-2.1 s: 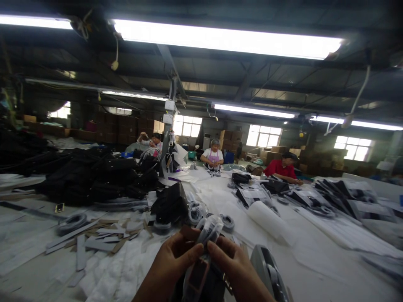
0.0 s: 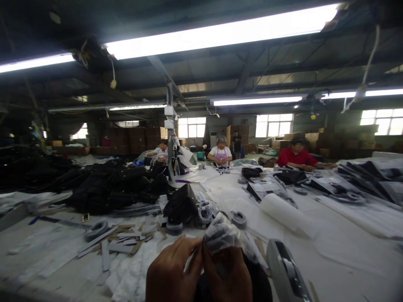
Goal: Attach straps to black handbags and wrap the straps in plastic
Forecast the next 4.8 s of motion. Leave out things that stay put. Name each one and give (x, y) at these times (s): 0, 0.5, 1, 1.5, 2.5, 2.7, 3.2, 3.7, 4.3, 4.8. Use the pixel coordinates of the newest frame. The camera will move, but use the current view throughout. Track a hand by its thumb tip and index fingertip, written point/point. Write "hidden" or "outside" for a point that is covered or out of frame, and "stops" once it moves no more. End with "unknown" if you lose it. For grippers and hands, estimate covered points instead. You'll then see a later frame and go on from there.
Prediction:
black handbag with plastic-wrapped strap: (233, 281) (235, 282) (218, 288) outside (227, 291) (226, 291) (227, 286) (217, 287) (221, 278) (221, 280)
small cardboard strip: hidden hidden (208, 244) (213, 239) (207, 233) (207, 233) (210, 237) (208, 241) (209, 240) (211, 244)
piece of clear tape: hidden hidden hidden hidden (298, 287) (299, 298) (272, 297) (214, 244) (213, 242) hidden
left hand: (201, 250)/(205, 244) (197, 264)/(203, 235) (207, 241)/(209, 234) (219, 238)/(212, 225) (212, 232)/(204, 224) (212, 233)/(203, 225) (213, 237)/(205, 228) (212, 243)/(208, 233) (212, 240)/(208, 233) (214, 245)/(210, 238)
right hand: (202, 248)/(215, 250) (208, 255)/(212, 245) (212, 248)/(213, 242) (218, 243)/(219, 235) (311, 284)/(304, 290) outside/(311, 301) (276, 297)/outside (212, 241)/(214, 257) (220, 248)/(211, 246) (221, 249)/(217, 246)

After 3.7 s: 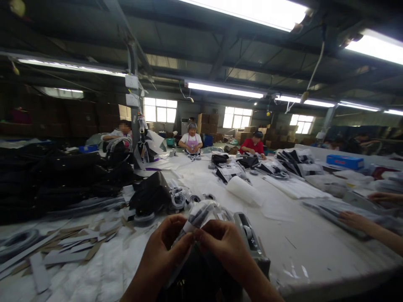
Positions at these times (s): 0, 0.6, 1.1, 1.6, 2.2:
black handbag with plastic-wrapped strap: (201, 273) (205, 262) (204, 263) (200, 264) (201, 269)
right hand: (195, 229)/(197, 244) (202, 234)/(193, 234) (202, 233)/(198, 232) (196, 229)/(190, 221) (200, 229)/(189, 223)

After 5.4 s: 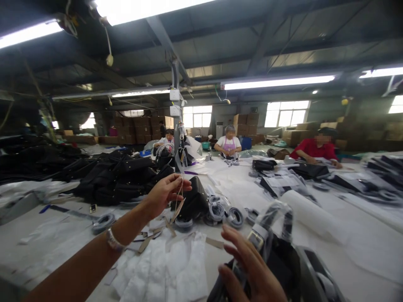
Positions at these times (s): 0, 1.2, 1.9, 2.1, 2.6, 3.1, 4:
black handbag with plastic-wrapped strap: (274, 267) (274, 267) (274, 267) outside outside outside outside
small cardboard strip: (180, 201) (258, 292) (256, 276) (254, 277) (261, 290) (261, 281) (232, 301)
left hand: (184, 179)/(184, 181) (262, 285)/(259, 289) (241, 251)/(241, 252) (261, 284)/(263, 272) (231, 256)/(233, 252) (238, 269)/(236, 243) (225, 289)/(233, 259)

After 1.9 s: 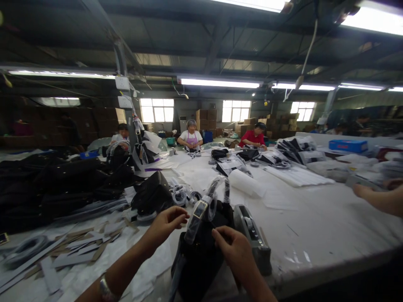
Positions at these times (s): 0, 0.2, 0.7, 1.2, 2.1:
black handbag with plastic-wrapped strap: (203, 250) (199, 251) (199, 249) (196, 257) (197, 256)
small cardboard strip: (200, 228) (199, 229) (202, 235) (201, 228) (181, 249)
left hand: (189, 215)/(191, 216) (201, 230)/(205, 224) (183, 221)/(186, 219) (186, 227)/(186, 211) (178, 246)/(182, 221)
right hand: (211, 230)/(211, 239) (200, 222)/(198, 230) (206, 226)/(203, 225) (202, 239)/(201, 224) (201, 230)/(197, 228)

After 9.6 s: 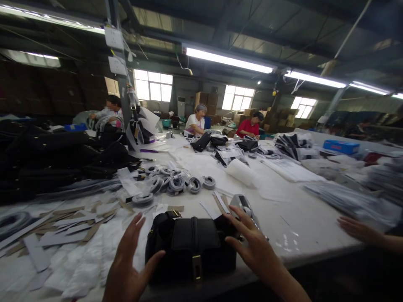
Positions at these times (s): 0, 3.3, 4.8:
black handbag with gold clasp: (192, 247) (189, 213) (189, 213)
black strap in plastic sleeve: hidden (149, 175) (201, 239)
left hand: (162, 248)/(152, 221) (137, 179)/(145, 175) (200, 247)/(204, 242)

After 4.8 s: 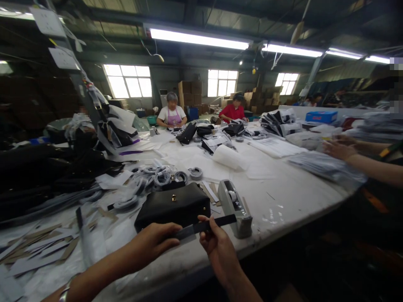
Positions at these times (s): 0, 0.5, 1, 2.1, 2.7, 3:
black strap in plastic sleeve: (179, 234) (178, 245) (179, 237) (162, 264) (157, 280) (157, 284)
left hand: (178, 242)/(184, 236) (180, 245)/(168, 261) (163, 245)/(179, 234) (147, 273)/(164, 259) (141, 291)/(159, 275) (139, 294)/(157, 279)
right hand: (211, 215)/(203, 217) (221, 220)/(213, 221) (218, 224)/(214, 225) (207, 258)/(203, 252) (206, 285)/(204, 268) (206, 288)/(204, 273)

